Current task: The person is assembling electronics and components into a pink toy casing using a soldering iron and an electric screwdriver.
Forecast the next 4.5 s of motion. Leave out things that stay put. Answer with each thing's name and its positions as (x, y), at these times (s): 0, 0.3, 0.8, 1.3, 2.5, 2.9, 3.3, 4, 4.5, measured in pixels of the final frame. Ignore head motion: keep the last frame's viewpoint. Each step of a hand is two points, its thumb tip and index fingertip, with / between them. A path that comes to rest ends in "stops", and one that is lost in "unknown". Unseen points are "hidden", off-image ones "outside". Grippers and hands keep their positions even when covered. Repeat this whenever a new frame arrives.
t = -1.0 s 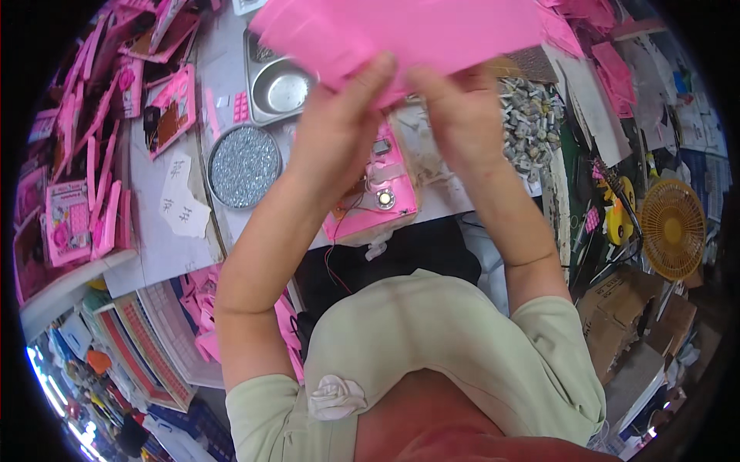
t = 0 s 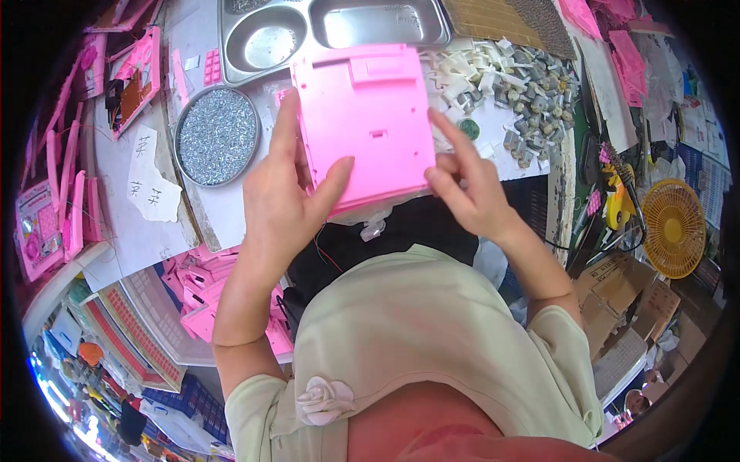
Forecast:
pink plastic casing back cover: (363, 125) (352, 135) (349, 137) stops
left hand: (345, 160)/(284, 90) (336, 172)/(287, 114) (328, 183)/(290, 143) (217, 149)/(208, 142) (275, 122)/(269, 123) (290, 118)/(279, 120) stops
right hand: (427, 170)/(431, 110) (414, 176)/(412, 118) (409, 186)/(392, 120) (410, 181)/(398, 121) (344, 40)/(344, 32) (380, 54)/(379, 47) (380, 51)/(379, 45) (384, 65)/(371, 56) (384, 65)/(375, 55)

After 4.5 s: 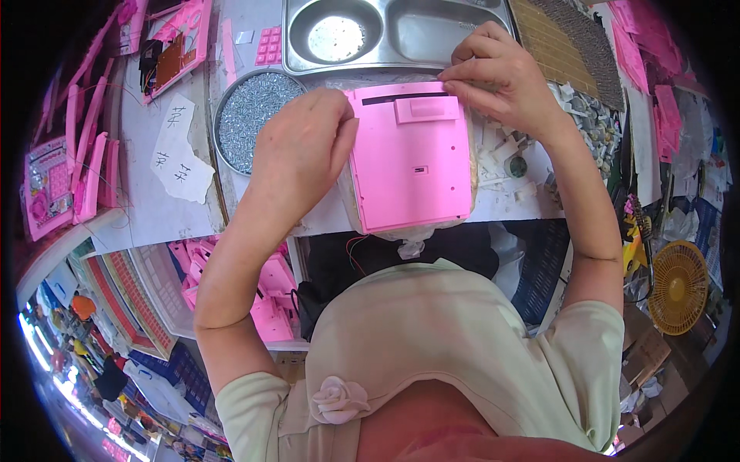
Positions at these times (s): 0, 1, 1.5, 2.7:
left hand: (353, 123)/(341, 120) (346, 146)/(351, 153) (321, 156)/(321, 153) (267, 120)/(261, 117)
right hand: (454, 87)/(447, 75) (363, 146)/(357, 130) (468, 146)/(469, 138) (423, 102)/(422, 92)

